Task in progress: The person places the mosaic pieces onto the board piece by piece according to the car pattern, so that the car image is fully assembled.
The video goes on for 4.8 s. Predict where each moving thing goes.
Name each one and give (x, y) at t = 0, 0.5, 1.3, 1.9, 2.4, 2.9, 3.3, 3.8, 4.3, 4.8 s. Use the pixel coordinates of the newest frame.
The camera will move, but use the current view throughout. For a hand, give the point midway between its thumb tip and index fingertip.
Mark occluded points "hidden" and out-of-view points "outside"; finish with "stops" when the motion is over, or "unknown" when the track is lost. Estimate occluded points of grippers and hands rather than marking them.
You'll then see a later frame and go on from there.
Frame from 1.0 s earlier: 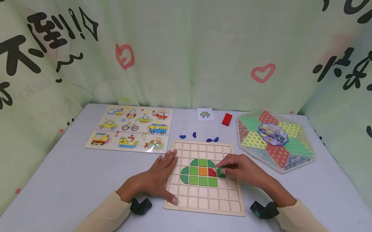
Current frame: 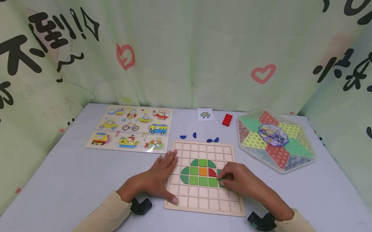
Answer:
blue semicircle tile: (216, 140) (216, 140) (216, 140) (216, 140) (216, 141) (218, 139) (219, 140) (220, 139) (217, 150) (213, 164)
right hand: (224, 179) (223, 171) (222, 145) (221, 136) (220, 137) (222, 137) (222, 139) (223, 138) (220, 149) (216, 163)

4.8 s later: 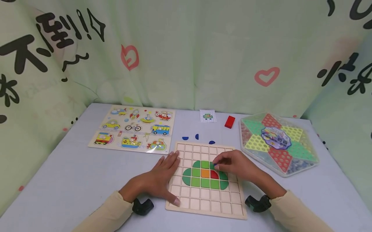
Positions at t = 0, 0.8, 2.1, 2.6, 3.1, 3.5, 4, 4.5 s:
blue semicircle tile: (215, 166) (212, 185) (214, 197) stops
right hand: (218, 165) (215, 183) (216, 193) (216, 192) (219, 164) (221, 146) (219, 138) (215, 141)

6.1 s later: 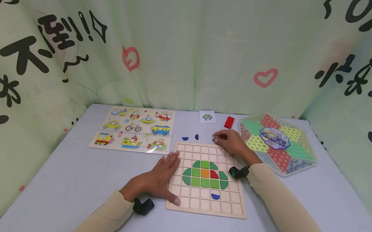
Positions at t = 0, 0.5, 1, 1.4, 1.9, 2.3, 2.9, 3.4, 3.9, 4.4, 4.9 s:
blue semicircle tile: (214, 140) (216, 139) (219, 141) (220, 147) (217, 161) (213, 176) (215, 190) stops
right hand: (218, 139) (220, 139) (223, 140) (223, 146) (221, 160) (218, 175) (217, 189) (216, 190) (217, 184) (216, 163) (212, 146)

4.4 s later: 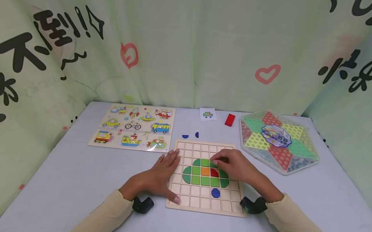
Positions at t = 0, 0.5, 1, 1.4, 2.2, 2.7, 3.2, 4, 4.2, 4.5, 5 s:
blue semicircle tile: (197, 135) (197, 135) (197, 135) (197, 135) (199, 133) (204, 133) (206, 140) (199, 164) (199, 168) (198, 177) (194, 190)
right hand: (217, 161) (212, 144) (207, 134) (203, 131) (203, 134) (207, 132) (207, 140) (202, 163) (202, 166) (200, 175) (198, 189)

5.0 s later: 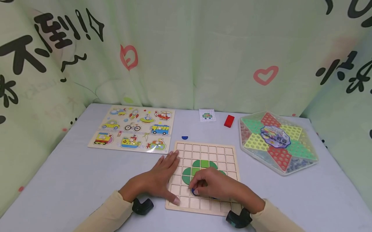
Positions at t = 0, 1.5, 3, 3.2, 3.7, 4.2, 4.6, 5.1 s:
blue semicircle tile: (185, 137) (185, 137) (183, 138) (184, 138) (186, 138) (190, 137) (191, 138) (193, 145)
right hand: (197, 190) (191, 161) (188, 134) (187, 135) (190, 137) (194, 136) (195, 138) (196, 144)

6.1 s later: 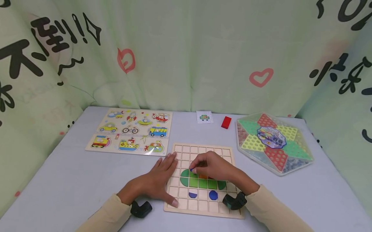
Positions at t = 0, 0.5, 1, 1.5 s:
blue semicircle tile: (192, 170) (192, 187) (192, 191) (193, 191)
right hand: (196, 169) (197, 186) (196, 188) unknown

